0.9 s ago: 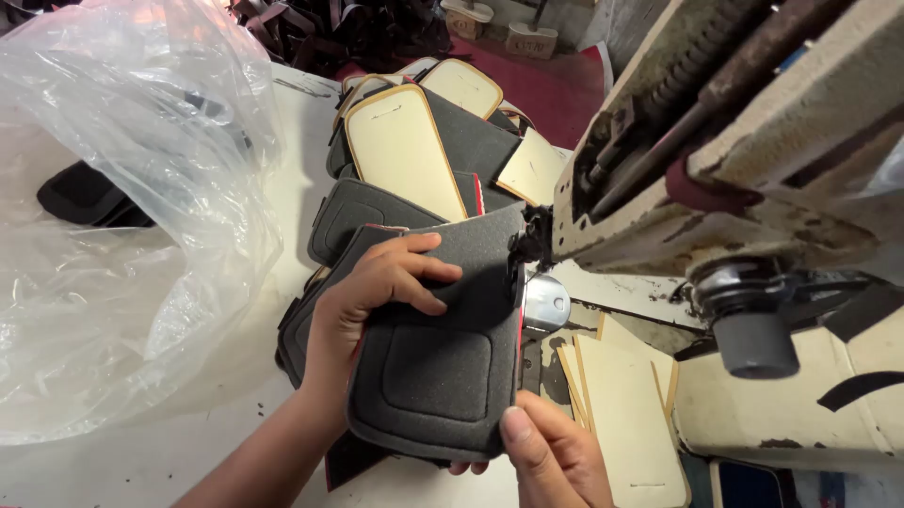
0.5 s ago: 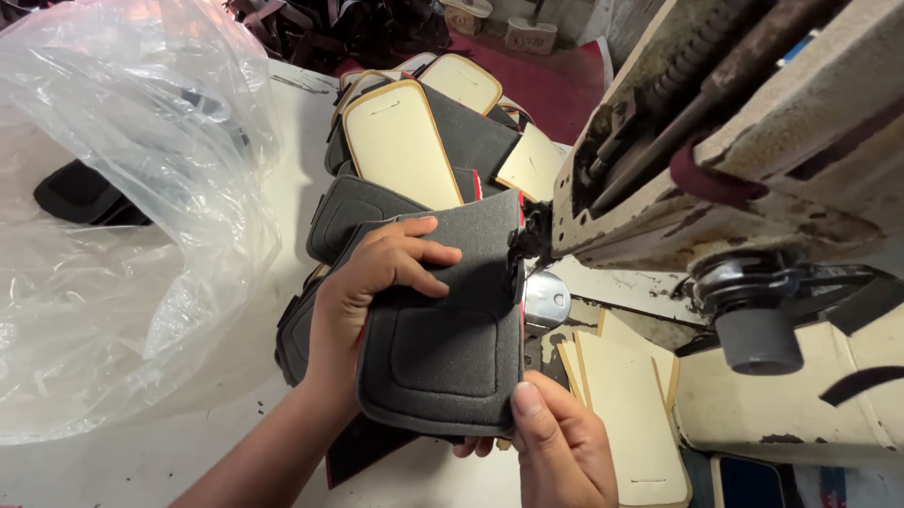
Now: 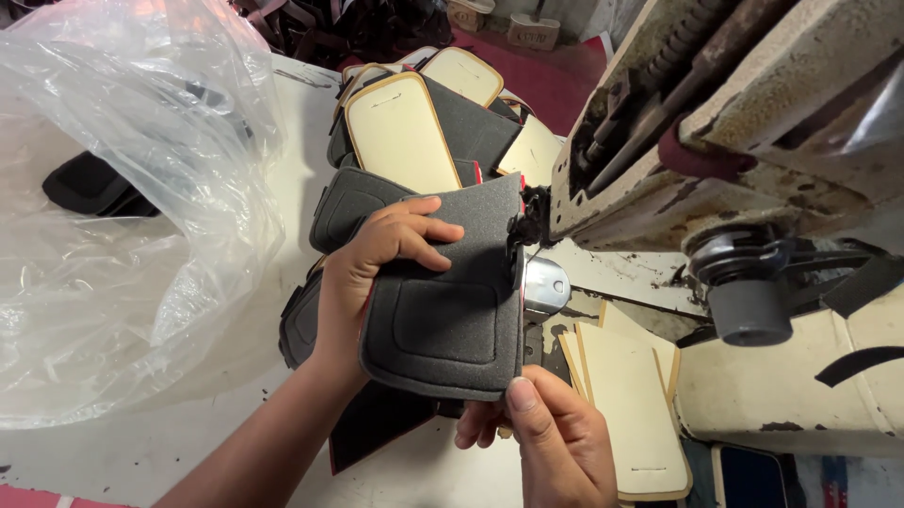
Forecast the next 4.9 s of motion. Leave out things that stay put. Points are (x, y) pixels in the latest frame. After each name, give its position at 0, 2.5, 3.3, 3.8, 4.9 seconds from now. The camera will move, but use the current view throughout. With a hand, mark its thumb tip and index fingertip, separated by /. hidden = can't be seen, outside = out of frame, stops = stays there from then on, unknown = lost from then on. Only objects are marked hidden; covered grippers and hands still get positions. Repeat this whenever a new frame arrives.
grey padded panel with red edge: (449, 289) (419, 208) stops
large clear plastic bag: (134, 219) (134, 219) (94, 235) (57, 278) (39, 347)
stack of black fabric panels: (96, 188) (128, 158) outside outside (479, 419)
left hand: (441, 281)/(439, 282) (157, 210)/(106, 125) (115, 207)/(134, 186) outside (420, 492)/(374, 338)
right hand: (523, 389)/(477, 401) (505, 394)/(519, 375) (280, 435)/(270, 363) (246, 270)/(275, 227) (514, 492)/(567, 453)

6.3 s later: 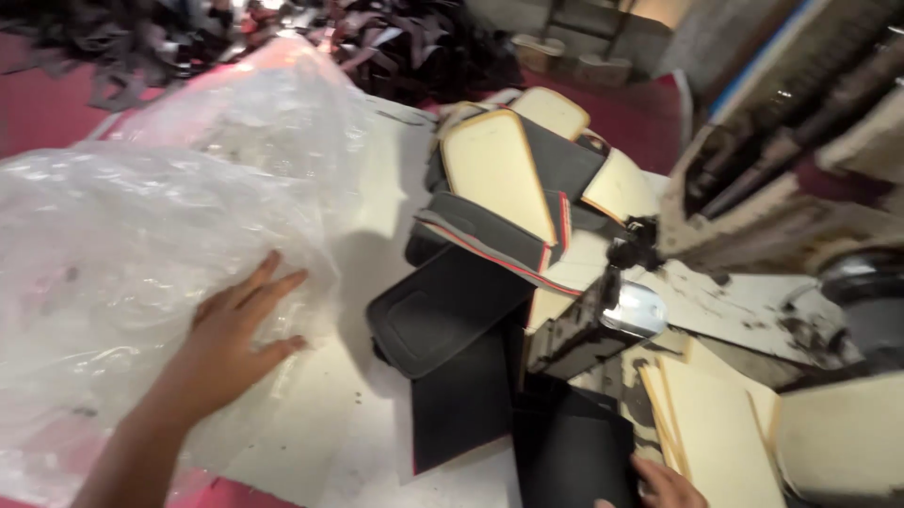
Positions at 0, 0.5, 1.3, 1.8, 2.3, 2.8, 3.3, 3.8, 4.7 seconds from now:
large clear plastic bag: (162, 275) (212, 266) stops
stack of black fabric panels: (569, 444) (595, 447) stops
cream panel with tan border: (720, 437) (720, 437) (735, 461) (643, 472) (539, 483) (504, 474) (502, 459) (499, 438) (500, 366)
black fabric panel: hidden (564, 486) (568, 482) outside hidden hidden hidden hidden hidden
left hand: (302, 347)/(301, 276) (455, 468)/(458, 440) (519, 488)/(527, 480) outside (481, 458)/(512, 411) (464, 450)/(489, 407) (463, 446)/(492, 397) (464, 414)/(493, 378) (484, 317)/(502, 275)
right hand: (598, 505)/(637, 460) outside/(628, 461) (752, 507)/(796, 464) unknown

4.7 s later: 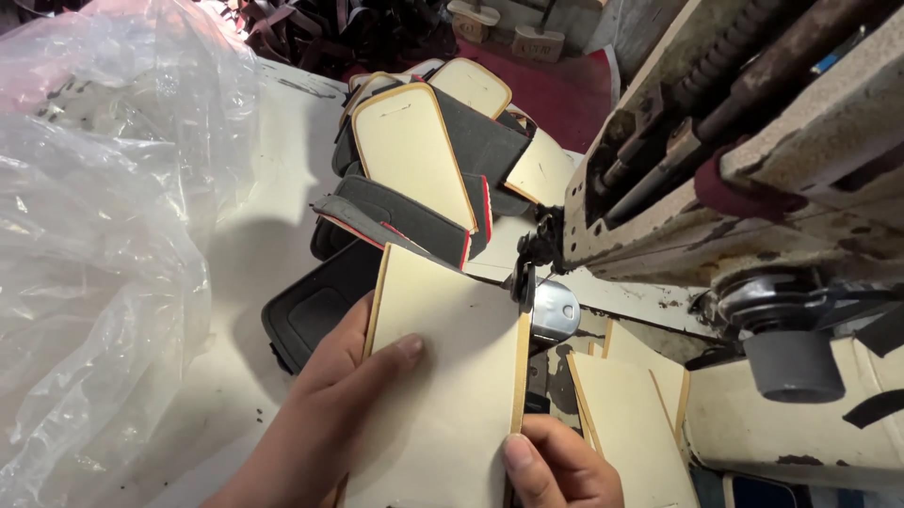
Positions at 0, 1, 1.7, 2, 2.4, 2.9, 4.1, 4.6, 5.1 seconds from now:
cream panel with tan border: (441, 388) (446, 366) (464, 364) (465, 368) (466, 354) (464, 364) (472, 296) (469, 270) (457, 250)
left hand: (413, 351)/(439, 294) (422, 328)/(450, 280) (437, 320)/(458, 271) (437, 323)/(456, 277) (449, 375)/(456, 311) (446, 430)/(442, 328) (467, 333)/(469, 305) (459, 303)/(463, 267) (453, 277)/(459, 244)

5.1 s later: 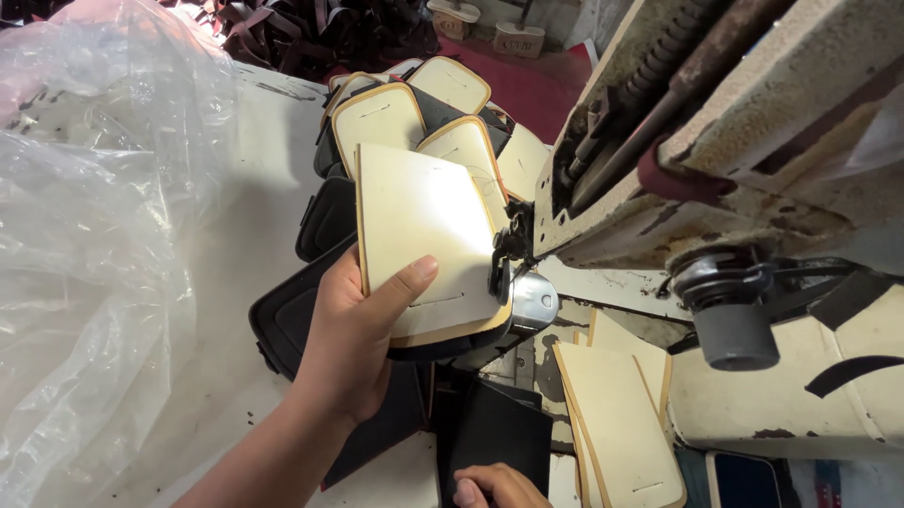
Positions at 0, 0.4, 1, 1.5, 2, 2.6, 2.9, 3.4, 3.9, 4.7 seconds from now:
cream panel with tan border: (427, 243) (392, 261) (386, 298) (394, 303) (396, 280) (400, 273) (403, 286) (409, 309) (408, 347) (428, 339)
left hand: (422, 272)/(430, 236) (405, 301)/(408, 267) (435, 353)/(433, 307) (452, 345)/(441, 301) (461, 310)/(451, 280) (461, 282)/(452, 263) (440, 305)/(470, 301) (434, 325)/(468, 326) (444, 343)/(505, 378) (392, 315)/(381, 254)
right hand: (459, 481)/(461, 481) (453, 480)/(455, 479) (454, 472)/(455, 473) (455, 473)/(458, 471) (458, 469)/(458, 466) (457, 473)/(458, 468) (458, 470)/(459, 466) (457, 485)/(463, 474) (487, 476)/(474, 467) (473, 464)/(466, 439)

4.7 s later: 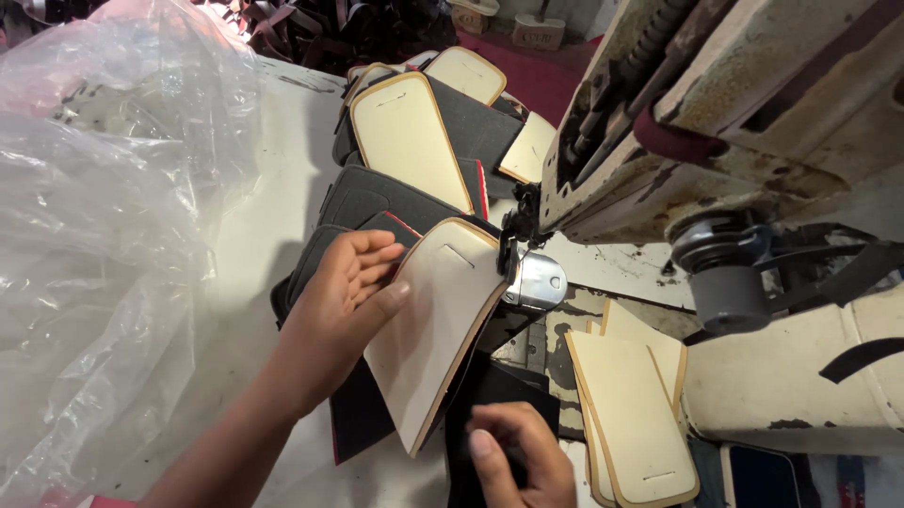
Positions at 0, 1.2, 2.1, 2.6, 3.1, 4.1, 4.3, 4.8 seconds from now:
cream panel with tan border: (435, 322) (442, 364) (447, 363) (448, 371) (455, 373) (452, 354) (454, 345) (459, 331)
left hand: (401, 298)/(390, 244) (416, 342)/(448, 312) (437, 391)/(426, 309) (431, 373)/(465, 343) (439, 369)/(458, 330) (439, 343)/(464, 313) (439, 335)/(468, 307) (441, 335)/(402, 263)
right hand: (481, 444)/(474, 421) (473, 464)/(451, 449) (500, 483)/(477, 478) unknown

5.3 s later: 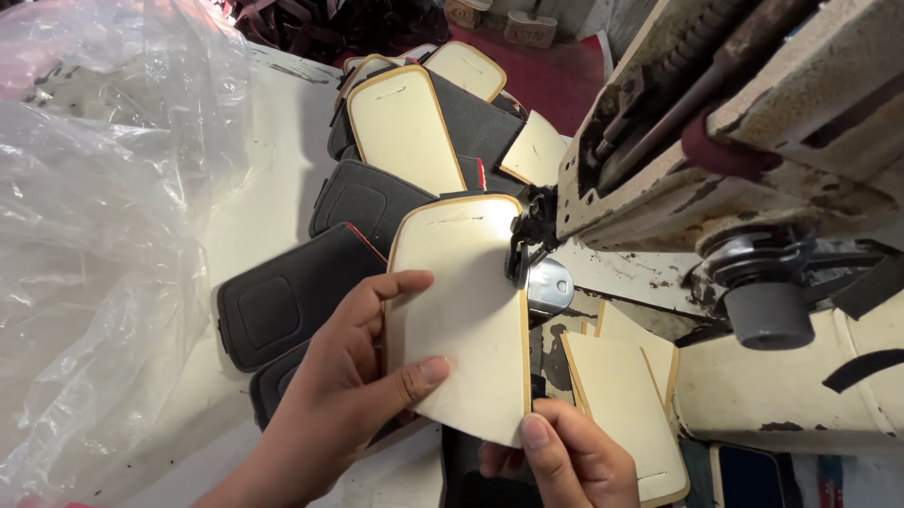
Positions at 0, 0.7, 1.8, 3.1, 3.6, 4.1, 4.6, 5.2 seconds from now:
cream panel with tan border: (459, 313) (460, 280) (456, 211) (286, 283) (348, 183) (477, 227) stops
black fabric panel: hidden hidden hidden (272, 290) (343, 186) hidden hidden hidden
cream panel with tan border: (629, 412) (629, 412) (629, 412) (629, 412) (629, 412) (629, 412) (641, 439) (727, 477)
black fabric panel: (476, 468) (476, 468) (476, 468) (476, 468) (476, 468) (476, 468) outside (482, 494)
left hand: (436, 376)/(432, 289) (448, 323)/(441, 251) (446, 252)/(442, 190) (235, 275)/(255, 245) (347, 187)/(354, 170) (422, 358)/(422, 332) (494, 496)/(463, 410) (454, 483)/(477, 432)
right hand: (530, 428)/(501, 431) (537, 378)/(500, 392) unknown

